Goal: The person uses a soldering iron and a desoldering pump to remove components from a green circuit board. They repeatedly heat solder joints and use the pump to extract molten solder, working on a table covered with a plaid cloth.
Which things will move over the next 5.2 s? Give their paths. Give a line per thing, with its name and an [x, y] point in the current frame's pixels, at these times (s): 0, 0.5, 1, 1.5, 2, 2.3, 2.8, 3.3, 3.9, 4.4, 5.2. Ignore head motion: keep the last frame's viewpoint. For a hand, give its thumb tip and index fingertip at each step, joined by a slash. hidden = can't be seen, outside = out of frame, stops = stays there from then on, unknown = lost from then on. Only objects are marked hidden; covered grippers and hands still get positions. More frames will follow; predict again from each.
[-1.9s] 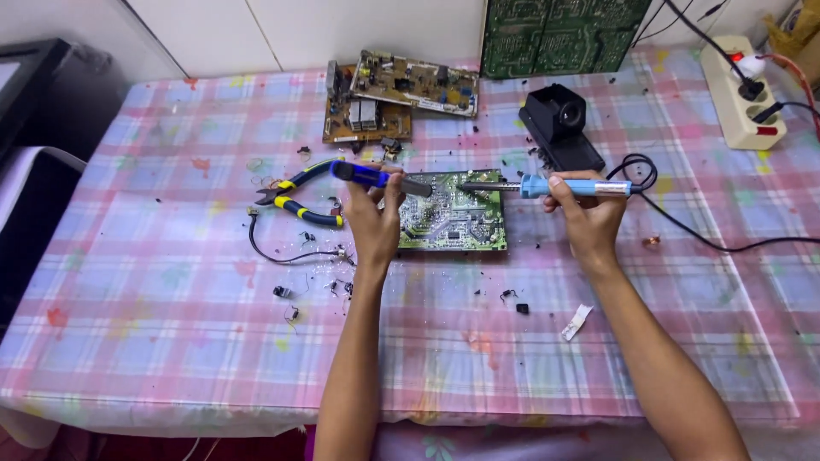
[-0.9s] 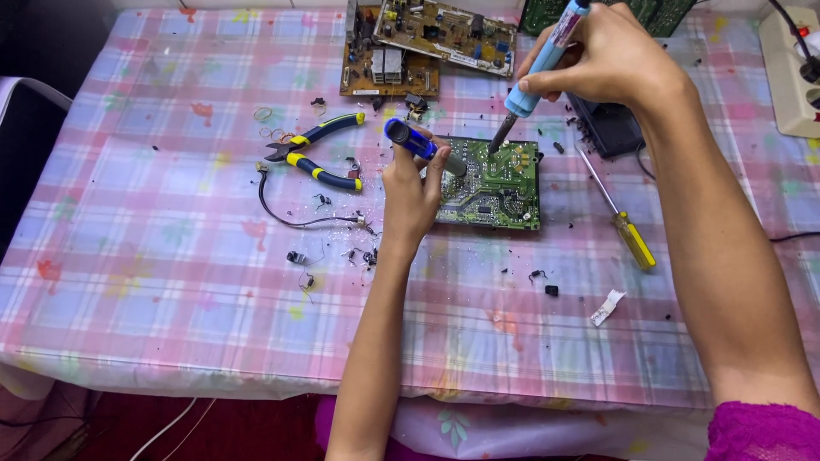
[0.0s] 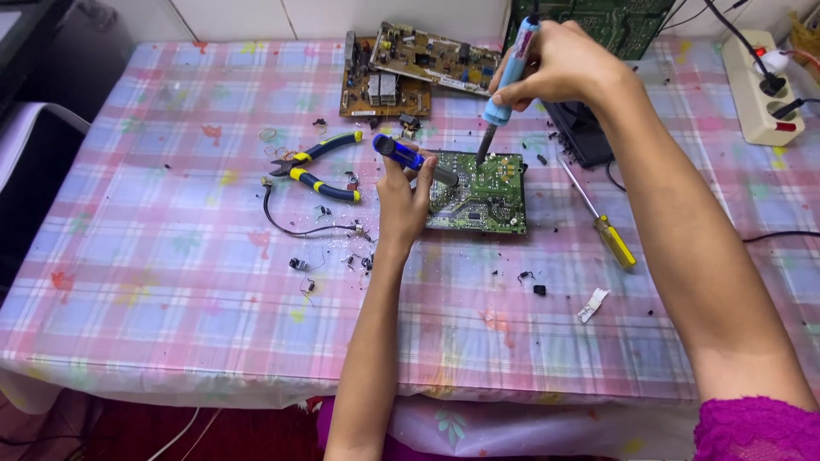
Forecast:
light blue soldering iron: [506, 90] [513, 87] [508, 89] [545, 145] [557, 190] [574, 173] [570, 175] [571, 175] [571, 175] [571, 174] [549, 217]
blue and gray desoldering pump: [415, 161] [416, 161] [417, 163] [415, 163] [417, 168] [426, 170] [424, 169] [376, 152] [359, 173] [400, 182] [421, 162]
left hand: [431, 161]/[416, 152] [435, 162]/[418, 151] [434, 161]/[414, 155] [439, 165]/[426, 158] [437, 169]/[419, 157] [445, 169]/[431, 159] [440, 167]/[426, 158] [399, 151]/[397, 150] [359, 169]/[337, 166] [409, 179]/[381, 188] [442, 163]/[427, 151]
right hand: [499, 101]/[503, 98] [506, 92]/[514, 99] [511, 97]/[516, 94] [543, 136]/[545, 142] [554, 181]/[564, 188] [582, 159]/[581, 169] [580, 162]/[580, 168] [582, 163]/[582, 169] [583, 162]/[583, 167] [580, 164]/[581, 168] [547, 227]/[553, 222]

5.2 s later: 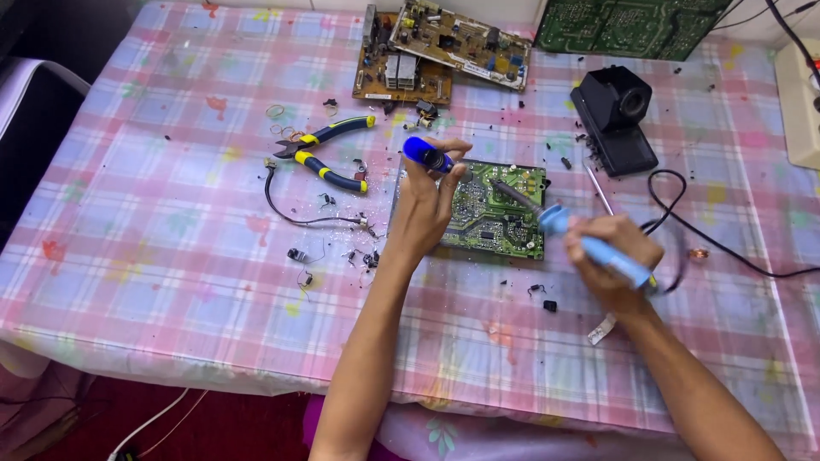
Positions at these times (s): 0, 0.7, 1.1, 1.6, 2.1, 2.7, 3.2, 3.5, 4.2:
light blue soldering iron: [570, 230] [596, 208] [592, 207] [586, 224] [579, 229] [576, 233] [589, 216] [588, 218] [594, 227]
blue and gray desoldering pump: [437, 160] [440, 160] [437, 158] [437, 158] [442, 162] [455, 166] [463, 169] stops
left hand: [460, 163]/[444, 149] [460, 164]/[446, 148] [461, 166]/[445, 147] [461, 167]/[447, 149] [469, 168]/[451, 151] [476, 175]/[464, 156] [482, 177]/[471, 158] [480, 176]/[468, 157] [485, 178]/[476, 158]
right hand: [566, 241]/[574, 235] [612, 201]/[612, 205] [606, 200]/[607, 205] [595, 220]/[596, 223] [586, 224]/[589, 228] [580, 233]/[583, 233] [604, 209]/[604, 216] [603, 210]/[602, 214] [599, 220]/[597, 222]

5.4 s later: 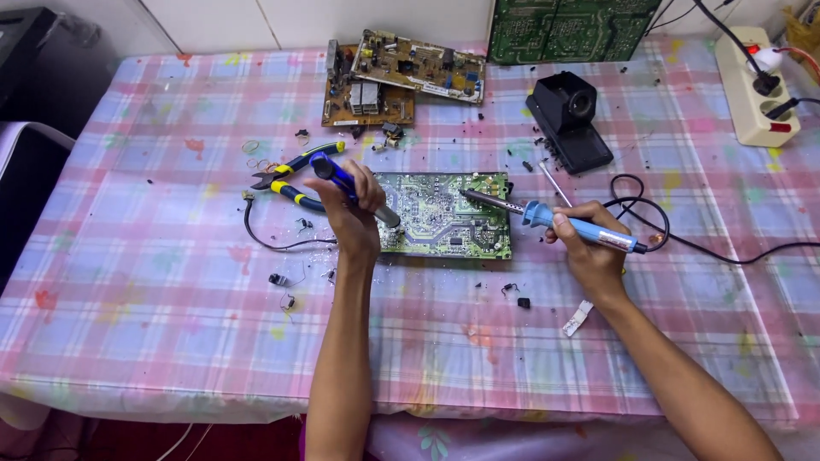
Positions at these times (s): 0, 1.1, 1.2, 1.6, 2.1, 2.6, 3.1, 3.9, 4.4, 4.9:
light blue soldering iron: [548, 219] [544, 211] [541, 211] [539, 211] [488, 138] [464, 125] [466, 122] [460, 116] [472, 115] [552, 193]
blue and gray desoldering pump: [355, 191] [370, 171] [380, 173] [393, 179] [396, 179] [397, 179] [376, 165] [335, 176] [379, 169] [404, 174]
left hand: [302, 183]/[361, 194] [383, 164]/[371, 150] [394, 167]/[385, 155] [412, 176]/[400, 164] [414, 179]/[407, 167] [415, 179]/[408, 167] [400, 169]/[388, 158] [349, 168]/[347, 159] [402, 177]/[377, 153] [422, 181]/[405, 166]
right hand: [553, 211]/[552, 211] [550, 204]/[548, 204] [544, 205]/[544, 204] [542, 202]/[541, 205] [480, 137]/[478, 137] [453, 140]/[453, 130] [453, 126]/[479, 143] [451, 125]/[468, 137] [468, 117]/[475, 118] [558, 182]/[559, 187]

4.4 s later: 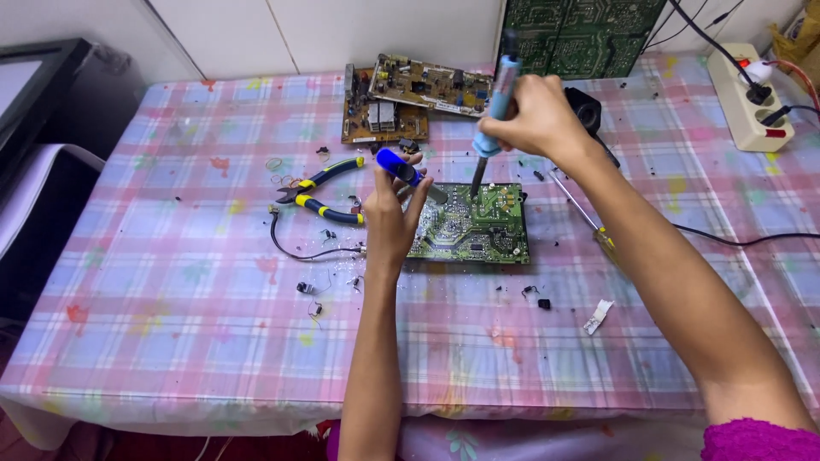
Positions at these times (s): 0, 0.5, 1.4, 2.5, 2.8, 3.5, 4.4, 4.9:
light blue soldering iron: [492, 125] [568, 196] [579, 197] [576, 198] [565, 198] [551, 156] [565, 218] [562, 216]
blue and gray desoldering pump: [410, 175] [432, 181] [461, 186] [429, 187] [428, 186] [421, 186] stops
left hand: [431, 182]/[408, 161] [449, 186]/[433, 173] [480, 195]/[466, 181] [443, 187]/[423, 175] [442, 186]/[424, 175] [437, 186]/[416, 178] stops
right hand: [489, 127]/[495, 128] [574, 186]/[575, 191] [582, 185]/[586, 190] [581, 186]/[583, 189] [572, 186]/[573, 190] [550, 158]/[547, 152] [569, 212]/[569, 213] [565, 209]/[567, 209]

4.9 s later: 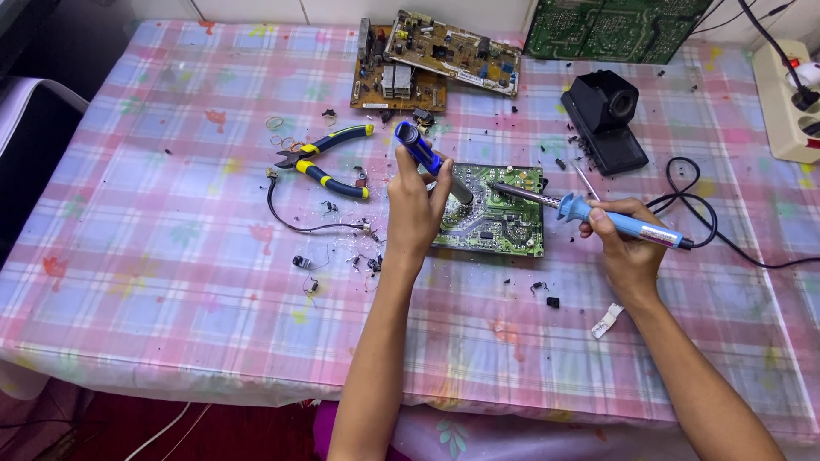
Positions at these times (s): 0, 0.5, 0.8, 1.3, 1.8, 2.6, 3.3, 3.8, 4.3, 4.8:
light blue soldering iron: [586, 213] [570, 160] [545, 148] [560, 107] [561, 136] [566, 137] [564, 137] [533, 128] [523, 114] [527, 116]
blue and gray desoldering pump: [433, 163] [432, 163] [432, 164] [433, 164] [434, 163] [433, 164] [433, 163] [434, 166] [405, 163] [387, 188]
left hand: [447, 163]/[427, 150] [449, 164]/[427, 151] [450, 165]/[429, 152] [447, 166]/[428, 155] [447, 165]/[426, 152] [447, 165]/[425, 151] [446, 165]/[426, 151] [449, 167]/[428, 156] [413, 155]/[404, 138] [351, 179]/[395, 195]
right hand: [590, 206]/[591, 206] [562, 145]/[567, 150] [537, 165]/[534, 154] [550, 103]/[560, 103] [553, 134]/[553, 125] [560, 133]/[560, 124] [556, 133]/[556, 126] [520, 141]/[521, 131] [516, 128]/[512, 122] [521, 132]/[515, 121]

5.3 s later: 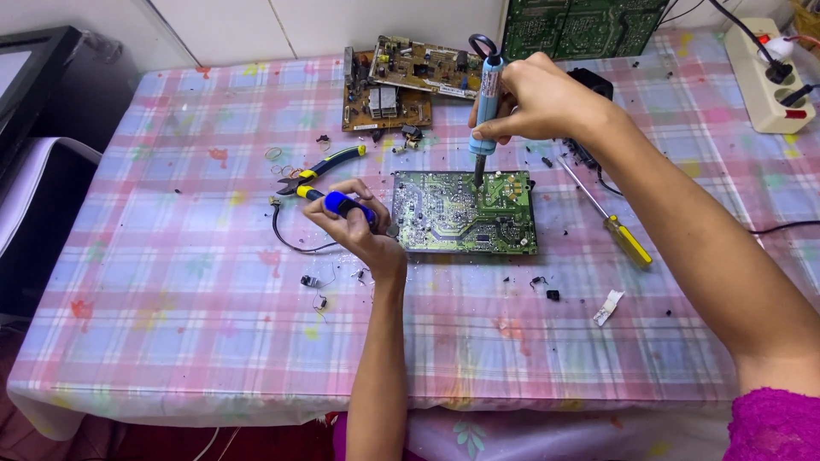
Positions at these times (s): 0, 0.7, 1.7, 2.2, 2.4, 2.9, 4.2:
light blue soldering iron: [486, 123] [485, 122] [502, 123] [572, 164] [580, 180] [586, 180] [588, 177]
blue and gray desoldering pump: [357, 211] [361, 209] [410, 172] [434, 178] [439, 178] [441, 180] [623, 366]
left hand: [357, 205]/[341, 207] [350, 205]/[359, 200] [434, 178]/[414, 154] [451, 178]/[437, 167] [460, 181]/[445, 168] [458, 181]/[447, 166] [571, 402]/[594, 431]
right hand: [478, 137]/[482, 130] [477, 133]/[480, 130] [492, 133]/[496, 130] [572, 152]/[574, 172] [585, 168]/[580, 174] [593, 165]/[588, 170] [597, 165]/[593, 169]

